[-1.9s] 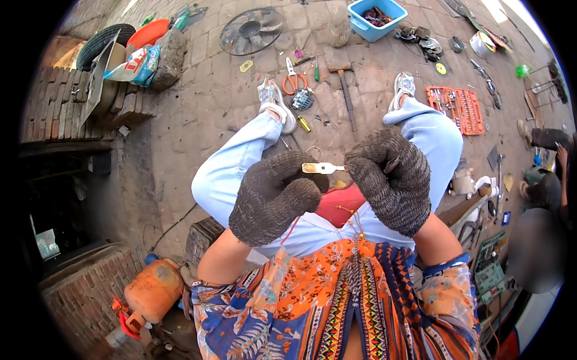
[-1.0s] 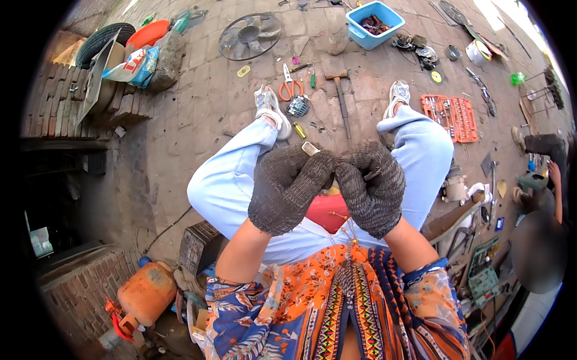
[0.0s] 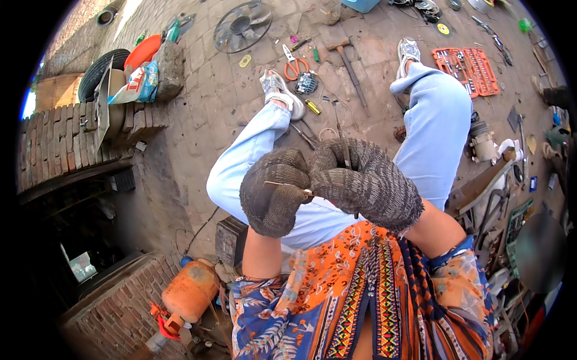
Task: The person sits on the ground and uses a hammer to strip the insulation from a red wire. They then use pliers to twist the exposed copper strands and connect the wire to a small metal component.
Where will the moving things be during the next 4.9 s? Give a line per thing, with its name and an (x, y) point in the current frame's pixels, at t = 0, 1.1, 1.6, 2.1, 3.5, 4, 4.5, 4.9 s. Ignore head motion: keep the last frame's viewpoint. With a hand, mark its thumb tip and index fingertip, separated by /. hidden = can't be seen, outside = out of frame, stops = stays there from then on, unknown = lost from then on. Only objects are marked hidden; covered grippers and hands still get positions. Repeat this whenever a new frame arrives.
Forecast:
copper wire with metal terminal: (302, 191) (294, 163) (285, 154) (283, 153) (267, 184) (265, 169) (270, 163) (292, 194)
slim metal utility knife: (346, 155) (342, 138) (314, 150) (307, 151) (292, 182) (292, 174) hidden hidden
red insulation strip: hidden (304, 163) (308, 163) (301, 155) (300, 188) (285, 167) (297, 165) (309, 184)
left hand: (297, 189)/(299, 183) (277, 161)/(288, 162) (270, 149)/(284, 153) (271, 152)/(279, 153) (245, 190)/(259, 173) (242, 173)/(259, 163) (267, 172)/(272, 160) (307, 190)/(298, 173)
right hand: (318, 190)/(318, 184) (315, 170)/(312, 152) (343, 172)/(335, 143) (337, 174)/(326, 146) (342, 188)/(319, 172) (341, 185)/(318, 169) (313, 186)/(317, 168) (309, 175)/(319, 169)

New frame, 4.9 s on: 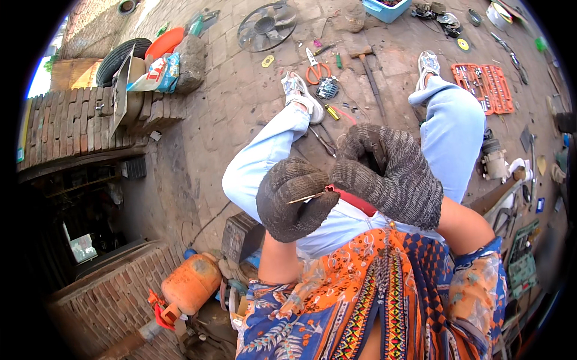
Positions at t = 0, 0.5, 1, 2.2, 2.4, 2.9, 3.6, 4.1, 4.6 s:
copper wire with metal terminal: (314, 196) (304, 204) (269, 173) (304, 135) (340, 157) (333, 159) (332, 124) (247, 114) (257, 101)
slim metal utility knife: hidden hidden hidden (404, 194) (417, 179) (355, 148) stops
red insulation strip: (332, 188) (322, 196) (311, 178) (370, 152) (389, 136) (348, 163) (345, 155) (300, 150) (316, 169)
left hand: (328, 194)/(322, 176) (322, 201)/(315, 185) (243, 174)/(246, 165) (263, 131)/(302, 103) (316, 131)/(339, 121) (303, 127)/(306, 116) (334, 135)/(347, 130) (247, 120)/(252, 113) (259, 128)/(264, 120)
right hand: (333, 179)/(343, 174) (321, 186)/(316, 193) (333, 169)/(330, 184) (423, 141)/(423, 161) (446, 121)/(442, 144) (355, 168)/(355, 142) (343, 170)/(350, 164) (376, 191)/(380, 184) (327, 170)/(326, 147)

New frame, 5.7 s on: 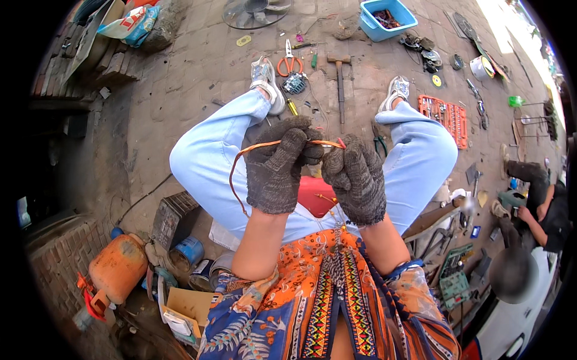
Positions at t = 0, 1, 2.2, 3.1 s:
copper wire with metal terminal: (252, 148) (223, 152) (350, 99) (365, 127)
red insulation strip: (342, 143) (309, 135) stops
left hand: (297, 136)/(299, 120) (232, 137)/(231, 125) (289, 141)/(283, 124) (276, 91)/(291, 77)
right hand: (343, 153)/(328, 155) (407, 99)/(397, 95) (400, 126)/(393, 120) (430, 159)/(420, 168)

